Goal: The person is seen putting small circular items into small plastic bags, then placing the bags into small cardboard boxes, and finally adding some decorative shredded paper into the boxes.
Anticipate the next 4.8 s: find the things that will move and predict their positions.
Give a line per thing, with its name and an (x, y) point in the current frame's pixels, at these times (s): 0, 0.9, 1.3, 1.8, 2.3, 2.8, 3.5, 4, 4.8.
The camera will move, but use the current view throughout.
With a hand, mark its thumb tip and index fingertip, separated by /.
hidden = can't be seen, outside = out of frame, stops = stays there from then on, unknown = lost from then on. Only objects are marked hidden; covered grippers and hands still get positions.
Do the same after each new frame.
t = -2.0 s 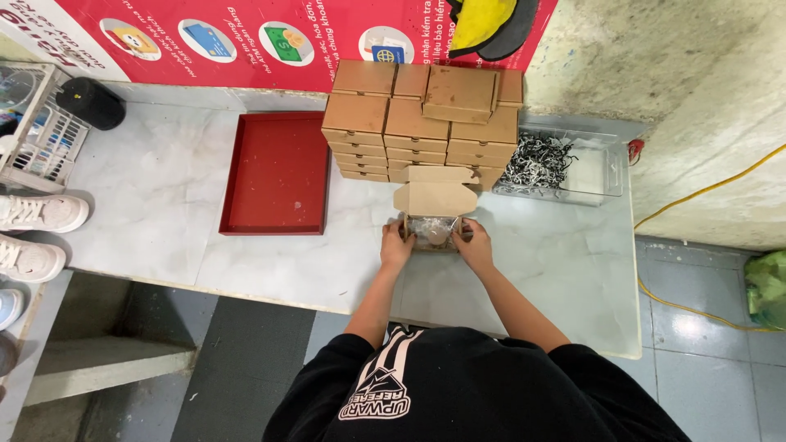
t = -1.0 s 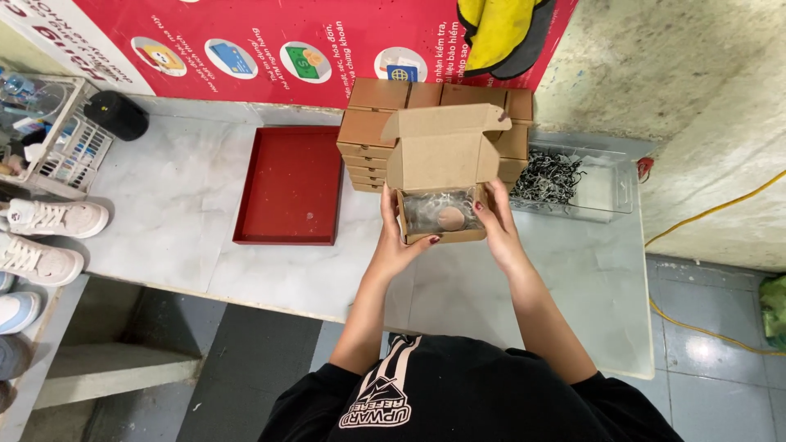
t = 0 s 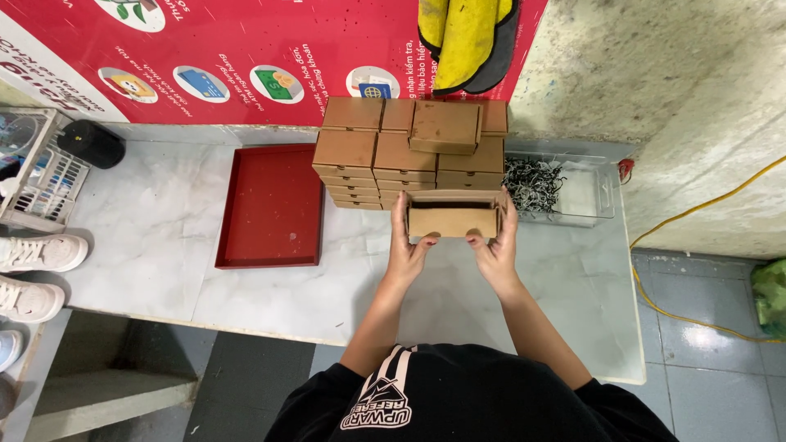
small brown cardboard box: (452, 216) (454, 216) (454, 219) (443, 219) (361, 148) (372, 145) (376, 134) stops
small brown cardboard box: (445, 126) (445, 126) (445, 126) (445, 126) (439, 127) (443, 148) (446, 136) stops
red rectangular tray: (273, 206) (273, 206) (273, 206) (273, 206) (273, 206) (273, 206) (273, 206) (305, 253) (365, 256)
left hand: (433, 233)/(397, 194) (431, 230)/(406, 191) (428, 232)/(413, 214) (412, 223)/(409, 186) (359, 179)/(335, 141) (361, 171)/(354, 120) (316, 213)/(298, 200) (376, 258)/(364, 260) (437, 284)/(431, 259)
right hand: (467, 237)/(505, 193) (477, 230)/(504, 194) (480, 232)/(498, 211) (457, 235)/(469, 192) (447, 163)/(470, 102) (458, 178)/(473, 135) (529, 194)/(543, 172) (423, 286)/(422, 282) (476, 241)/(479, 235)

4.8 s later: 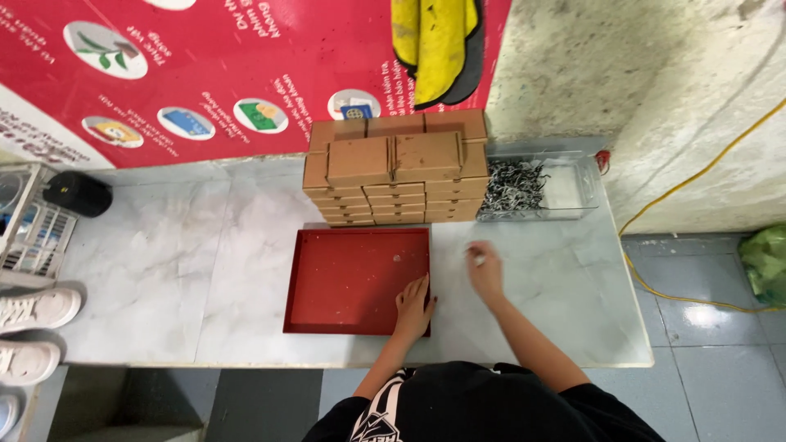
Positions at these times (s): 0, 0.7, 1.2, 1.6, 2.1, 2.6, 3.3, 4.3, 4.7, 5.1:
clear plastic bin of shredded paper: (537, 187) (545, 247) (485, 269) (472, 269) stops
loose black paper shreds: hidden (527, 154) (527, 154) (527, 154) (527, 154) (527, 154) (502, 167) hidden hidden hidden
left hand: (435, 299)/(427, 274) (441, 288)/(432, 264) (437, 283)/(433, 264) (431, 281)/(433, 266) (435, 282)/(427, 261) (435, 286)/(428, 265) (436, 285)/(426, 264) (469, 267)/(473, 249) (471, 272)/(476, 243) (467, 266)/(459, 230)
right hand: (469, 251)/(471, 245) (511, 267)/(515, 264) (446, 280)/(448, 276) (439, 273)/(435, 271) (520, 179)/(547, 163) (470, 200)/(468, 184) (482, 191)/(479, 188) (520, 321)/(518, 313) (544, 268)/(548, 267) (481, 236)/(483, 233)

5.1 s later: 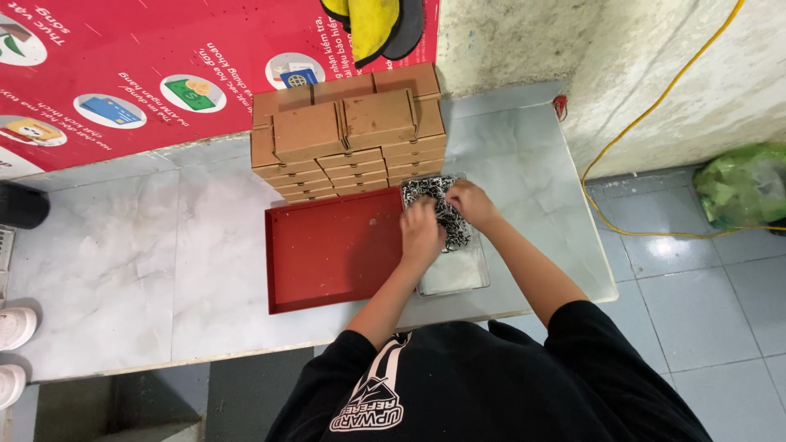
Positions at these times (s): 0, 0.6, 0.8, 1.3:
left hand: (435, 231)/(424, 196) (436, 246)/(442, 219) (418, 252)/(410, 220) (268, 288)/(275, 271)
right hand: (447, 199)/(448, 196) (472, 232)/(466, 210) (476, 245)/(477, 217) (578, 243)/(565, 223)

